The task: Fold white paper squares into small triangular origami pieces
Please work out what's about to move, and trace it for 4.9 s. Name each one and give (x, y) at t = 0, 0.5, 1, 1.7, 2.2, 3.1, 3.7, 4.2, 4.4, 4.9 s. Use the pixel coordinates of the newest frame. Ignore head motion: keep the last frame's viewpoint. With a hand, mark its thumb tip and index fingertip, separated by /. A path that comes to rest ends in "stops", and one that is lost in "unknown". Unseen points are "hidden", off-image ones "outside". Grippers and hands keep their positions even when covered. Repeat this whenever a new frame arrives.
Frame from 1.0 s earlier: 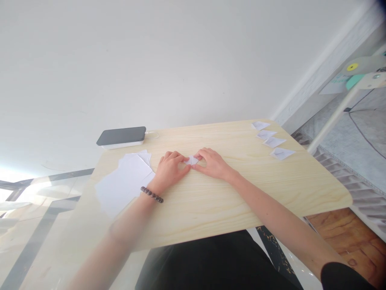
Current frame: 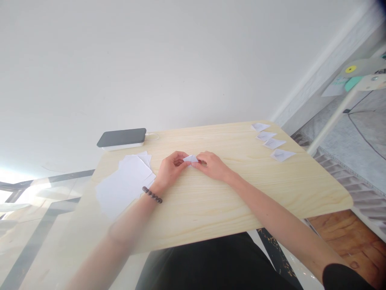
white origami paper boat: (191, 160) (191, 160) (191, 159) (188, 161) (188, 161) (192, 166) (192, 168) (192, 165) (191, 160) (190, 158)
left hand: (190, 163)/(189, 159) (191, 164)/(190, 160) (191, 165)/(192, 163) (189, 164)/(190, 162) (191, 166)/(189, 167) (191, 163)/(192, 165) (191, 164)/(192, 166) (189, 161)/(190, 161) (184, 155)/(185, 155) (183, 161)/(188, 157)
right hand: (193, 164)/(200, 168) (195, 164)/(202, 169) (196, 162)/(200, 168) (197, 164)/(199, 170) (197, 165)/(202, 171) (196, 164)/(198, 165) (196, 165)/(195, 166) (198, 159)/(197, 162) (201, 155)/(199, 156) (202, 155)/(198, 155)

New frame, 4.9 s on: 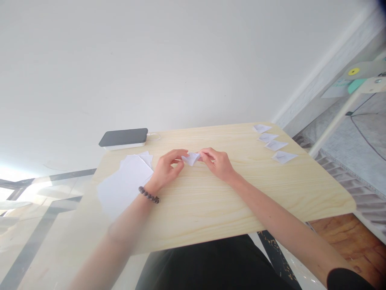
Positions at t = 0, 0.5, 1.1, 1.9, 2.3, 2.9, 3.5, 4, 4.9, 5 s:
right hand: (204, 156)/(200, 156) (204, 156)/(201, 156) (198, 164)/(197, 163) (197, 163)/(196, 158) (199, 159)/(198, 159) (197, 166)/(193, 165) stops

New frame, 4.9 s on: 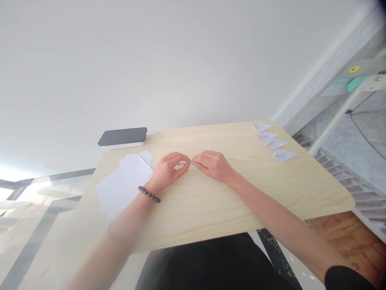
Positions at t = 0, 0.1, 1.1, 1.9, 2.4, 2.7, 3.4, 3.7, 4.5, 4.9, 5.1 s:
right hand: (197, 165)/(193, 164) (197, 164)/(194, 164) (196, 164)/(195, 164) (197, 161)/(196, 162) (198, 161)/(196, 162) (200, 160)/(199, 165) (198, 163)/(194, 164) (201, 159)/(198, 159) stops

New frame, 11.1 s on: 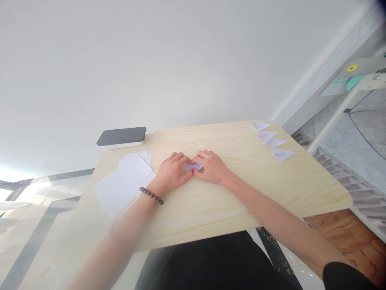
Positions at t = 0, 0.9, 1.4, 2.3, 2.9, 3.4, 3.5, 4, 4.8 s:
white origami paper boat: (192, 167) (192, 160) (191, 161) (191, 164) (191, 164) (191, 161) stops
left hand: (192, 170)/(193, 165) (189, 164)/(186, 160) (183, 163)/(188, 162) (191, 169)/(191, 162) (191, 169)/(191, 162) (190, 166)/(190, 161) (189, 166)/(189, 160) (179, 159)/(180, 158) (180, 158)/(183, 159)
right hand: (195, 169)/(193, 166) (201, 163)/(200, 163) (200, 162)/(196, 162) (195, 168)/(192, 162) (194, 169)/(192, 162) (195, 165)/(192, 157) (196, 164)/(194, 155) (201, 156)/(199, 155) (201, 160)/(198, 160)

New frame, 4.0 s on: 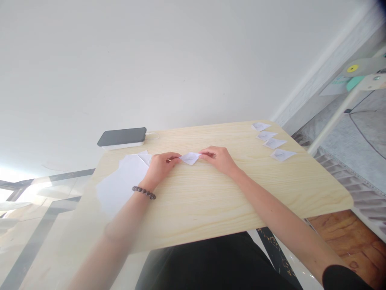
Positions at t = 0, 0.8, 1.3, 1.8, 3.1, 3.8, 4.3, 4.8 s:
white origami paper boat: (191, 159) (190, 159) (193, 157) (191, 159) (284, 163) stops
left hand: (179, 159)/(181, 159) (180, 159)/(183, 160) (181, 160)/(184, 161) (182, 159)/(181, 158) (207, 163)/(208, 157) (206, 163)/(208, 156) (192, 167)/(191, 153) (159, 172)/(159, 158)
right hand: (202, 157)/(199, 156) (201, 161)/(199, 160) (204, 154)/(201, 152) (203, 153)/(201, 155) (298, 164)/(295, 164) (261, 156)/(258, 156) (196, 157)/(195, 148) (196, 156)/(194, 148)

